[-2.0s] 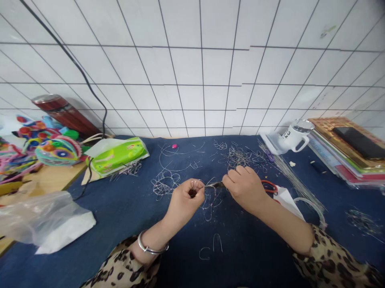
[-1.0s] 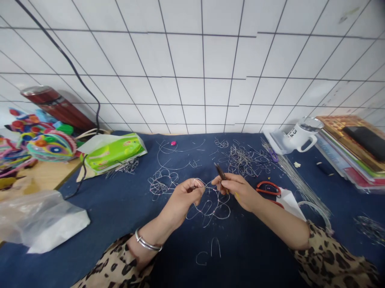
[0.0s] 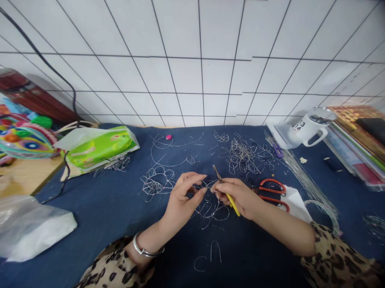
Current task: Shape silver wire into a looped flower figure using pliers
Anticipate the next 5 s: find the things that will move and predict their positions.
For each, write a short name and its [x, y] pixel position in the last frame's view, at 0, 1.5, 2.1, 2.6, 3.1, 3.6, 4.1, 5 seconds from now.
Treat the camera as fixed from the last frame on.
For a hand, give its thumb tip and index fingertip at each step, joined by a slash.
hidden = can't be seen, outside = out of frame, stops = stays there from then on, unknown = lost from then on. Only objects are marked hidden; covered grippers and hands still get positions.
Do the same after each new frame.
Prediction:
silver wire flower figure: [208, 205] [207, 209] [209, 208] [213, 205] [214, 213] [213, 216] [213, 215] [216, 207]
left hand: [204, 190]/[207, 177] [204, 189]/[208, 187] [201, 192]/[208, 190] [203, 193]/[205, 195] [202, 193]/[207, 192] [205, 196]/[211, 193] [204, 198]/[210, 198] [207, 194]/[213, 193]
right hand: [217, 187]/[212, 192] [215, 197]/[213, 191] [217, 196]/[218, 192] [218, 195]/[218, 190] [215, 199]/[212, 194] [218, 201]/[214, 198] [219, 198]/[216, 196] [221, 195]/[217, 193]

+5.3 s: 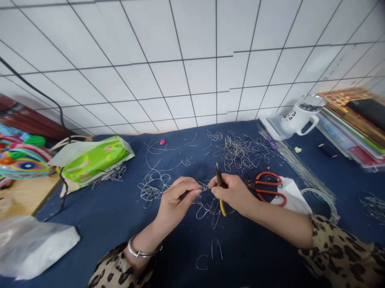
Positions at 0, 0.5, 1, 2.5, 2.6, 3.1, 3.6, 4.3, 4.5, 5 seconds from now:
yellow-handled pliers: [220, 189] [219, 192] [218, 193] [218, 194] [218, 195] [218, 197] [220, 200] stops
silver wire flower figure: [209, 204] [210, 208] [210, 209] [207, 211] [207, 211] [207, 214] [204, 217] stops
left hand: [198, 190]/[202, 190] [199, 196]/[201, 197] [199, 200]/[202, 201] [197, 197]/[201, 197] [196, 198]/[202, 197] [196, 198]/[200, 197] [196, 200]/[199, 201] [195, 197]/[198, 199] [193, 195]/[197, 197] [191, 199]/[198, 201]
right hand: [215, 190]/[212, 190] [214, 194]/[210, 193] [214, 195]/[210, 194] [213, 197]/[212, 199] [213, 197]/[212, 198] [212, 201]/[207, 194] [208, 206]/[204, 201] [203, 206]/[204, 204] stops

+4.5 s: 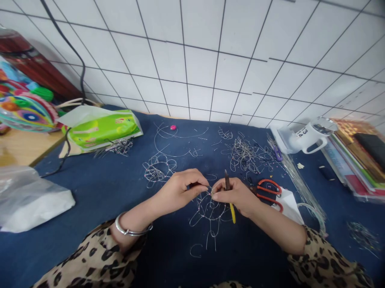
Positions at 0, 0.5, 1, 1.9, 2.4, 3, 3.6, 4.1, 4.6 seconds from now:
silver wire flower figure: [209, 209] [211, 209] [214, 209] [216, 211] stops
left hand: [205, 186]/[208, 188] [203, 189]/[209, 193] [204, 193]/[208, 195] [205, 196]/[207, 199] [205, 196]/[207, 199] [208, 201]/[209, 203] [207, 200]/[208, 203] [209, 200]/[208, 203] [211, 203]/[208, 209]
right hand: [213, 197]/[213, 195] [213, 197]/[215, 196] [216, 196]/[214, 192] [220, 199]/[219, 197] [216, 205]/[211, 200] [214, 209]/[215, 204] [220, 202]/[219, 200] stops

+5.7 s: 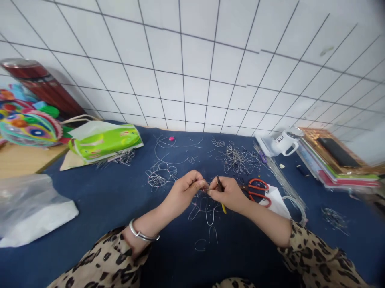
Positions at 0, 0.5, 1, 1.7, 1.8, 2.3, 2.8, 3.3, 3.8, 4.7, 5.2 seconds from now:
yellow-handled pliers: [222, 194] [196, 200] [227, 197] [224, 206] [222, 207] [224, 204] [231, 199] [209, 199] [203, 192] [203, 194] [202, 195]
silver wire flower figure: [206, 205] [173, 210] [176, 202] [186, 203] [184, 204] [182, 211] [184, 205] [183, 204] [180, 205] [183, 206] [182, 211]
left hand: [203, 181]/[204, 186] [175, 182]/[175, 188] [171, 182]/[172, 185] [179, 183]/[180, 187] [179, 184]/[180, 187] [175, 189]/[176, 191] [175, 186]/[177, 188] [175, 186]/[176, 188] [178, 187]/[177, 190] [184, 188]/[182, 192] [185, 190]/[182, 195]
right hand: [210, 193]/[212, 194] [184, 196]/[189, 196] [217, 190]/[220, 184] [224, 210]/[222, 205] [224, 215]/[224, 201] [226, 208]/[225, 203] [231, 202]/[227, 198] [205, 209]/[209, 195] [200, 200]/[204, 187] [202, 200]/[204, 191] [202, 201]/[202, 190]

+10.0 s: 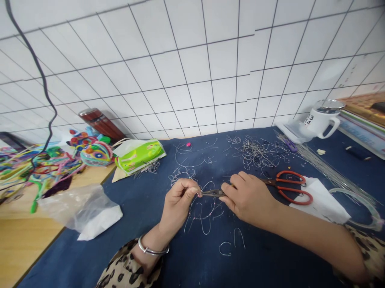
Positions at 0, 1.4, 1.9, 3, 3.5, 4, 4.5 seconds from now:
left hand: [197, 187]/[196, 192] [197, 192]/[197, 197] [197, 191]/[198, 195] [199, 196]/[200, 200] [203, 192]/[203, 179] [206, 193]/[204, 183] [205, 191]/[201, 183]
right hand: [224, 198]/[226, 191] [223, 201]/[228, 198] [223, 199]/[228, 196] [223, 205]/[229, 201] [225, 195]/[230, 195] stops

